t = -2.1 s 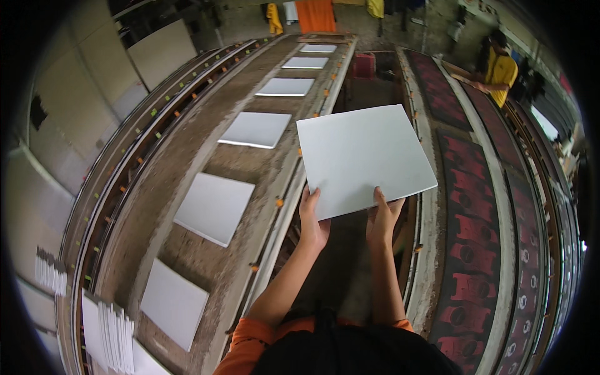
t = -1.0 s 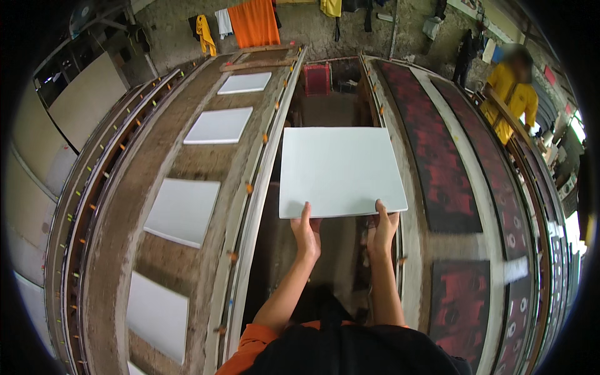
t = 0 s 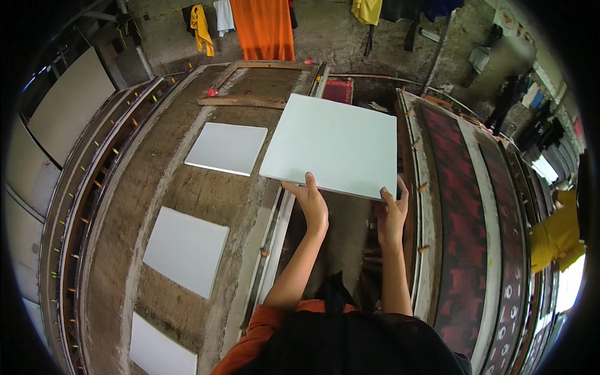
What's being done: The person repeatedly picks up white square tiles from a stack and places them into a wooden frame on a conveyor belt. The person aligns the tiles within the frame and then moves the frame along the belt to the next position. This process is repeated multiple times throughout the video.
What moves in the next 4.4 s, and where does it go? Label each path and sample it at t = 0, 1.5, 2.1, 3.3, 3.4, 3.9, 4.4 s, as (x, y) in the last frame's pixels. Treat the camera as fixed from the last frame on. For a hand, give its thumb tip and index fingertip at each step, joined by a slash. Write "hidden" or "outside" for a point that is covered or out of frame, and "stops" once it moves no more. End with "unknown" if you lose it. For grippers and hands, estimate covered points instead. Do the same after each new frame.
white square tile: (334, 146) (257, 77) (258, 92) stops
left hand: (308, 174)/(280, 173) (238, 80)/(234, 86) (248, 101)/(239, 102) (252, 105)/(243, 104) (254, 103)/(243, 105) (263, 98)/(245, 103) (272, 97)/(253, 98)
right hand: (385, 189)/(394, 177) (265, 63)/(262, 61) (265, 82)/(263, 81) (268, 83)/(266, 81) (267, 83)/(266, 80) (269, 87)/(267, 82) (268, 92)/(260, 84)

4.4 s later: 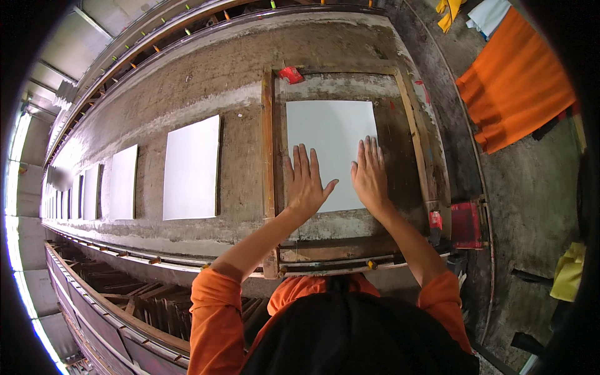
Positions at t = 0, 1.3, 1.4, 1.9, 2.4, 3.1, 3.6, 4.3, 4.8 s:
left hand: (335, 180)/(310, 151) (320, 118)/(286, 104) (324, 130)/(288, 113) (337, 176)/(303, 147) (337, 185)/(311, 156) (323, 116)/(307, 97) (321, 136)/(289, 117) (331, 177)/(294, 149) (321, 176)/(287, 150)
right hand: (354, 163)/(364, 141) (357, 105)/(370, 89) (360, 114)/(374, 97) (353, 163)/(367, 138) (346, 186)/(349, 158) (327, 118)/(322, 99) (356, 123)/(366, 105) (360, 164)/(375, 142) (377, 164)/(394, 142)

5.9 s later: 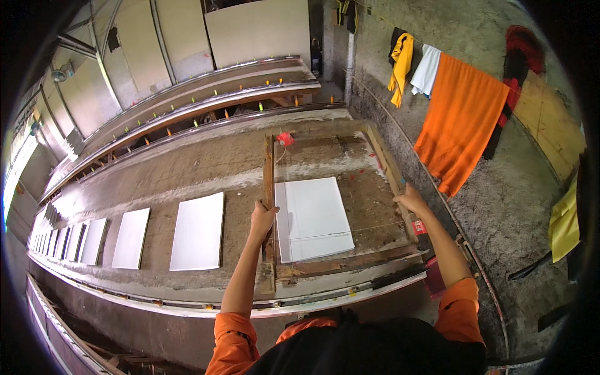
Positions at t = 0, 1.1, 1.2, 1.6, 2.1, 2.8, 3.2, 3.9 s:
wooden frame: (336, 202) (442, 149) (430, 141) (389, 117) (361, 88) (305, 76) (289, 84) (317, 114)
left hand: (277, 207)/(263, 201) (402, 157)/(385, 146) (396, 152)/(378, 143) (366, 133)/(343, 125) (346, 102)/(328, 100) (308, 97)/(296, 99) (314, 116)/(311, 115) (356, 131)/(371, 136)
right hand: (396, 199)/(404, 182) (476, 166)/(479, 153) (464, 155)/(466, 142) (418, 117)/(416, 109) (381, 90)/(377, 81) (310, 72)/(300, 66) (273, 80)/(259, 77) (264, 120)/(252, 125)

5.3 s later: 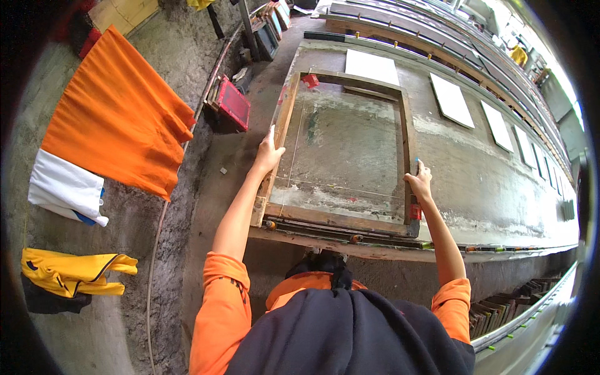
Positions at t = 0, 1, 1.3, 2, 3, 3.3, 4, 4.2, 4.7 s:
wooden frame: (342, 152) (349, 153) (419, 154) stops
left hand: (284, 150)/(271, 124) (285, 153)/(274, 130) (384, 146)/(376, 121) (491, 283)/(497, 278) (529, 271)/(531, 268) (540, 270)/(542, 269) (567, 249)/(568, 247) (568, 239)/(569, 237) (576, 222)/(575, 219)
right hand: (406, 177)/(419, 159) (406, 178)/(420, 161) (459, 195)/(460, 181) (493, 306)/(496, 303) (517, 297)/(519, 295) (523, 288)/(524, 286) (557, 268)/(558, 266) (565, 258)/(566, 255) (577, 225)/(578, 223)

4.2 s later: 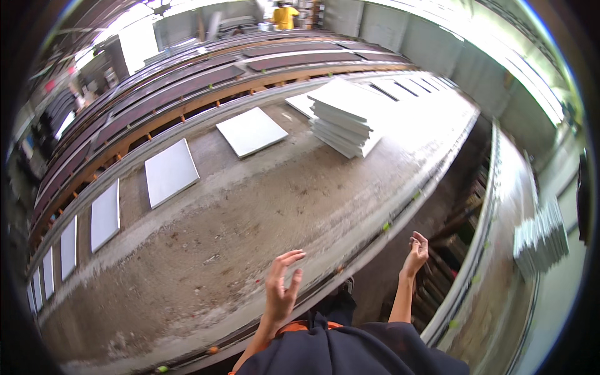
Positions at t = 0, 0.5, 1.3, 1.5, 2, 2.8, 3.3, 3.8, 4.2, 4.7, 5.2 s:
white square tile: (342, 98) (342, 98) (352, 93) (351, 78) (182, 228) outside hidden hidden hidden hidden hidden
left hand: (299, 271)/(302, 258) (348, 148)/(337, 143) (365, 125)/(336, 123) (359, 117)/(331, 117) (200, 302)/(164, 317) unknown
right hand: (418, 241)/(415, 233) (410, 120)/(407, 116) (376, 91)/(382, 80) (386, 83)/(392, 76) (256, 157)/(244, 135) outside unknown

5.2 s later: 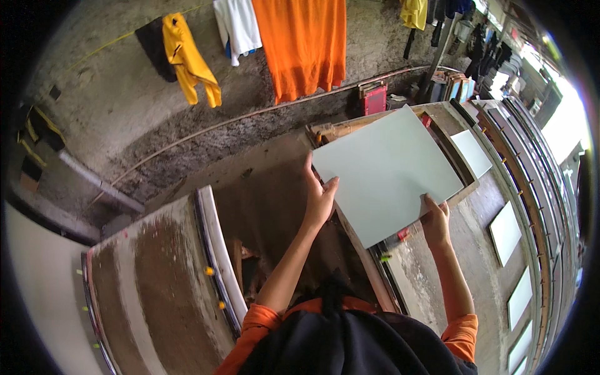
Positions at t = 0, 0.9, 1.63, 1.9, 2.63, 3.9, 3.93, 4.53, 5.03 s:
white square tile: (387, 173) (422, 169) (407, 169) (404, 167) (400, 170) (399, 168) (399, 168) (395, 172) (396, 176)
left hand: (337, 179)/(308, 152) (378, 127)/(383, 124) (390, 138)/(396, 130) (388, 140)/(394, 133) (382, 146)/(391, 139) (381, 158)/(395, 150) (382, 161)/(395, 150) (417, 161)/(426, 146) (420, 155)/(421, 135)
right hand: (428, 195)/(428, 188) (453, 180)/(467, 186) (437, 186)/(451, 194) (434, 183)/(449, 190) (430, 183)/(444, 190) (415, 179)/(431, 182) (409, 177)/(426, 180) (418, 161)/(428, 155) (440, 171)/(453, 177)

